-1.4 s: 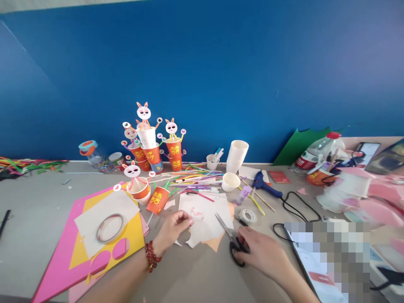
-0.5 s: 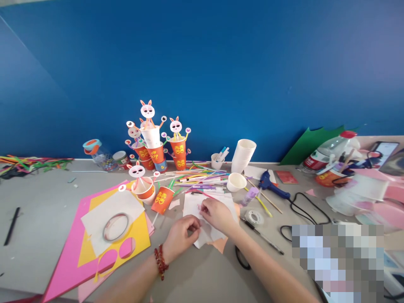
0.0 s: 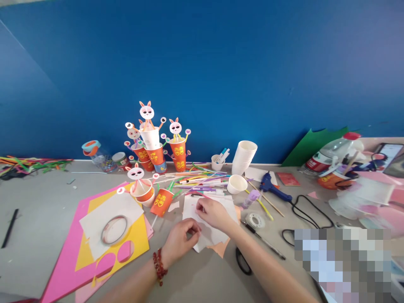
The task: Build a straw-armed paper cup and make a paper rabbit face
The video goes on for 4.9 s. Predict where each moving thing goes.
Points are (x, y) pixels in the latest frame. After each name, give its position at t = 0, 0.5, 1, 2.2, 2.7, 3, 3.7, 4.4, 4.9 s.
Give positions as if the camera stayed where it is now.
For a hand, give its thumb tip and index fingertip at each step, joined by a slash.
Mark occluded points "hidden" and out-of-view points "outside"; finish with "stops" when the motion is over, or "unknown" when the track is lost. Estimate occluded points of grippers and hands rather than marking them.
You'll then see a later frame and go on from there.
small pink paper cutout: (199, 231) (197, 225) (200, 227) (205, 227) (208, 226) stops
small pink paper cutout: (198, 211) (200, 226) (202, 226) (207, 227) (210, 225) stops
left hand: (198, 233)/(200, 234) (199, 223)/(197, 228) (202, 226)/(200, 230) (205, 224)/(204, 231) (208, 223)/(207, 228) stops
right hand: (199, 210)/(197, 212) (199, 228)/(202, 232) (201, 224)/(206, 232) (207, 225)/(210, 233) (210, 225)/(212, 231) stops

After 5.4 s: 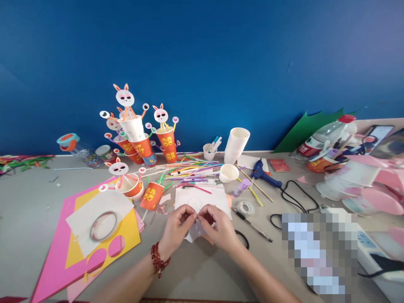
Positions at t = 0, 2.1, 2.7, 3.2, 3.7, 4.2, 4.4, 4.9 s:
glue stick: (241, 188) (220, 214) (192, 198) (208, 222) (218, 245) (206, 235) (205, 234) (209, 231)
purple glue stick cap: (245, 183) (231, 204) (193, 183) (221, 210) (237, 216) (245, 189) (244, 191) (243, 192)
small pink paper cutout: (196, 216) (216, 240) (195, 215) (205, 240) (220, 275) (211, 264) (212, 264) (215, 261)
small pink paper cutout: (198, 219) hidden (212, 211) stops
left hand: (197, 213)/(196, 218) (216, 238)/(218, 243) (194, 212)/(194, 219) (205, 242)/(209, 245) (220, 271)/(220, 277) (213, 259)/(213, 266) (213, 259)/(213, 266) (216, 256)/(213, 264)
right hand: (201, 218)/(200, 220) (225, 209)/(223, 205) (281, 182)/(283, 175) (228, 207)/(226, 199) (245, 199)/(241, 211) (240, 190)/(242, 188) (240, 191)/(245, 187) (210, 237)/(201, 225)

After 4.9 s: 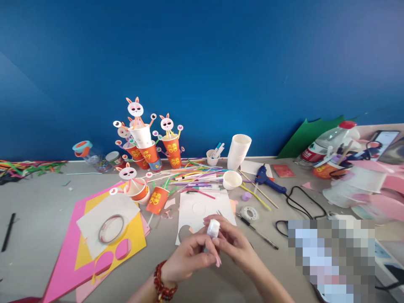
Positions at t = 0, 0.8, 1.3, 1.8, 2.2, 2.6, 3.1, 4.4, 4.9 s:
small pink paper cutout: (218, 263) (207, 231) stops
left hand: (220, 258)/(217, 267) (196, 233)/(208, 229) (194, 242)/(208, 232) (192, 247)/(209, 234) (194, 249)/(208, 234) (194, 252)/(207, 235) (194, 257)/(207, 235) (198, 264)/(208, 237) (198, 264)/(207, 236)
right hand: (213, 240)/(205, 229) (209, 240)/(206, 233) (209, 242)/(207, 234) (210, 243)/(206, 235) (210, 245)/(206, 237) stops

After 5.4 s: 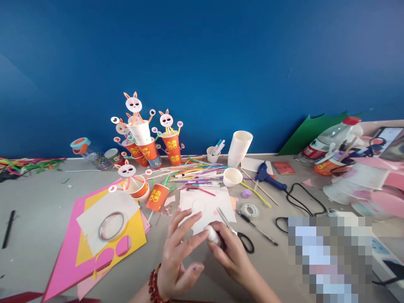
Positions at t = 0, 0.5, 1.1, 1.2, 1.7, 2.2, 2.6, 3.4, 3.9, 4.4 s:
glue stick: (212, 236) (212, 232) (211, 233) (211, 233) (210, 232) (209, 231) (215, 222) (231, 202) stops
small pink paper cutout: (207, 230) (206, 228) (205, 230) (204, 231) (203, 230) (202, 230) (199, 234) (198, 223) (203, 232) (204, 231)
left hand: (199, 263)/(209, 234) (192, 239)/(202, 227) (194, 238)/(204, 230) (195, 236)/(203, 230) (194, 234)/(204, 230) (194, 232)/(203, 229) (194, 230)/(200, 233) (196, 221)/(198, 225) (204, 229)/(203, 235) (198, 229)/(203, 229)
right hand: (211, 242)/(207, 235) (211, 239)/(207, 232) (210, 241)/(207, 235) (209, 241)/(206, 235) (207, 240)/(205, 234) (206, 238)/(204, 234) (213, 226)/(211, 225) (227, 205)/(231, 196) (212, 231)/(205, 234) (211, 228)/(209, 231)

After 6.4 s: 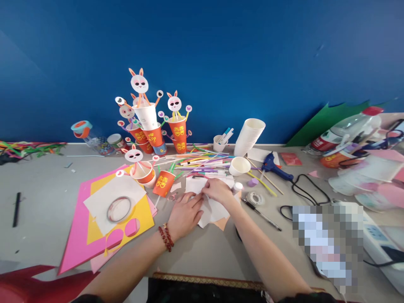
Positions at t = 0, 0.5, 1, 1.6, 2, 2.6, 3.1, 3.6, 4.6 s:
glue stick: (237, 189) (237, 189) (237, 189) (237, 189) (237, 189) (240, 192) (235, 206) (231, 210) (230, 213)
small pink paper cutout: (223, 200) (223, 200) (223, 200) (223, 200) (223, 200) (222, 199) (225, 198) (230, 207) (230, 212)
left hand: (202, 211)/(206, 200) (203, 212)/(206, 201) (201, 210)/(206, 200) (202, 209)/(206, 199) (216, 205)/(218, 201) (221, 198)/(221, 198) (219, 197)/(224, 199) (217, 209)/(231, 208) (218, 229)/(232, 212)
right hand: (205, 191)/(205, 192) (209, 192)/(203, 189) (212, 198)/(203, 192) (246, 206)/(240, 204) (238, 196)/(239, 189) (236, 194)/(235, 190) (232, 212)/(229, 209) (230, 215)/(226, 213) (228, 218)/(225, 217)

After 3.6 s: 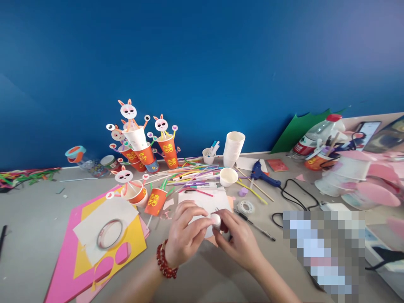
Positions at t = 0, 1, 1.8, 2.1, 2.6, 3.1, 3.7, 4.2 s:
glue stick: (217, 222) (215, 226) (216, 229) stops
small pink paper cutout: (211, 220) (212, 225) stops
left hand: (203, 223)/(215, 221) (205, 244)/(216, 225) (205, 252)/(215, 229) (204, 250)/(214, 230) (205, 256)/(213, 231) stops
right hand: (219, 228)/(215, 226) (218, 232)/(214, 230) (218, 235)/(214, 234) (219, 236)/(214, 233) (219, 237)/(214, 235) (219, 237)/(214, 235) stops

